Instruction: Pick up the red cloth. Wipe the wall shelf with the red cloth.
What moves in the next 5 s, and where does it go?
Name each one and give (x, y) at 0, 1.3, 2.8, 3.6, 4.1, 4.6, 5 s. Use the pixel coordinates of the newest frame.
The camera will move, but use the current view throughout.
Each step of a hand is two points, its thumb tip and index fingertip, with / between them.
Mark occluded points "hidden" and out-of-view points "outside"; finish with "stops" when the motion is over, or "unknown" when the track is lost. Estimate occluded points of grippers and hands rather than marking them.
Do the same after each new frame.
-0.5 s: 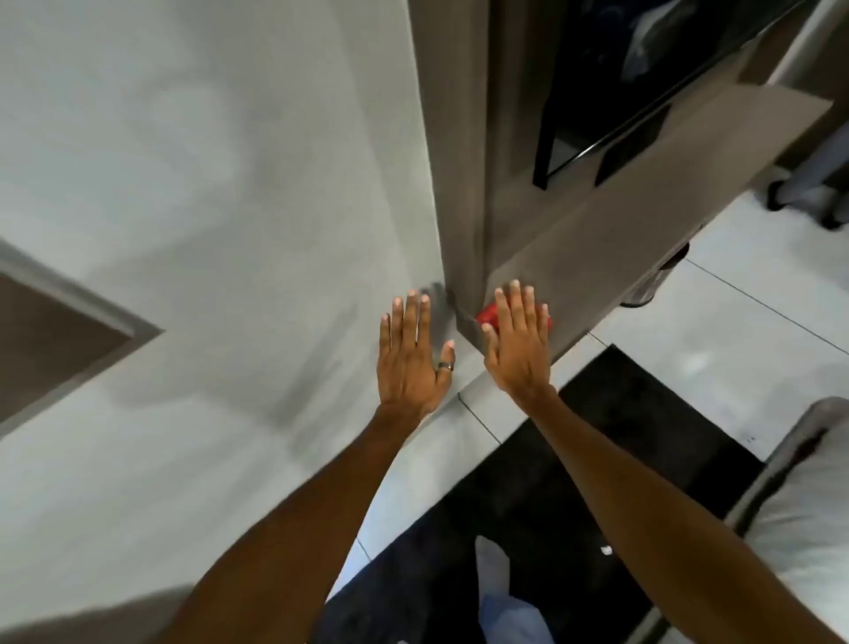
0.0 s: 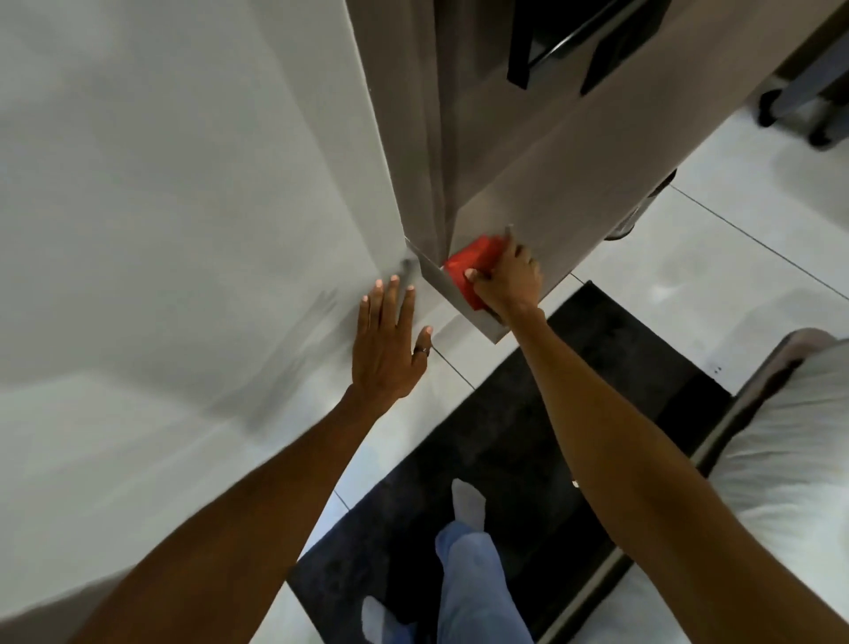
red cloth: (478, 270) hidden outside hidden outside outside outside
right hand: (469, 272)/(505, 240) outside unknown

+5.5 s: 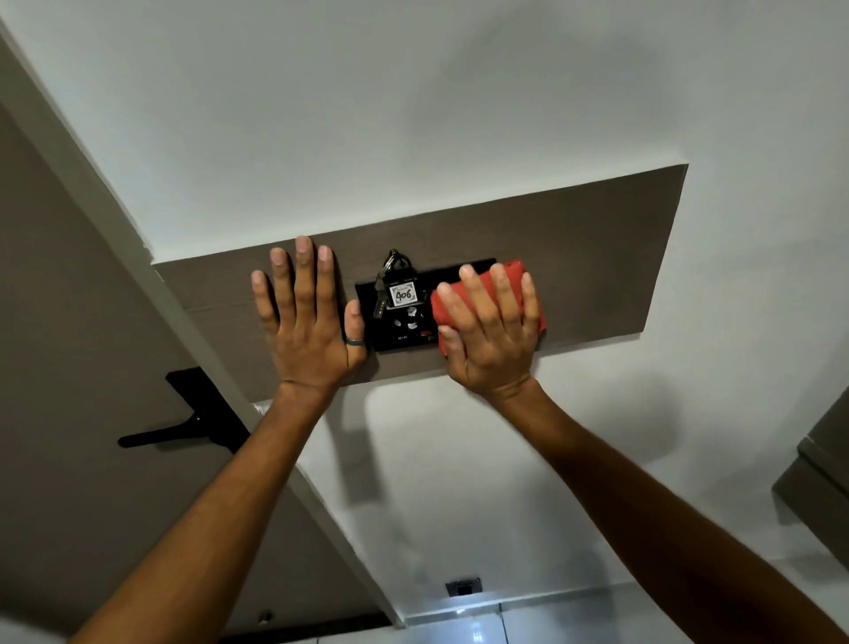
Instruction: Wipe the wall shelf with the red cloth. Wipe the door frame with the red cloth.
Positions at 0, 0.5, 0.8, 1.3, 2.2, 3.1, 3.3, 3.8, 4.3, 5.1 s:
red cloth: (487, 305) (484, 297) (498, 311) (430, 314) (433, 319) (480, 298) (474, 298) (485, 291) (611, 465) outside
left hand: (345, 296)/(311, 248) (343, 298)/(310, 250) (346, 296)/(310, 250) (340, 292)/(315, 242) (340, 296)/(312, 247) (340, 295)/(314, 246) (338, 294)/(312, 244) (338, 295)/(315, 245) (534, 482)/(526, 431) outside/(826, 455)
right hand: (450, 314)/(449, 273) (443, 308)/(436, 269) (469, 314)/(456, 288) (390, 325)/(393, 285) (391, 340)/(381, 300) (441, 312)/(438, 270) (437, 296)/(442, 250) (446, 299)/(438, 267) (636, 440)/(607, 436) outside

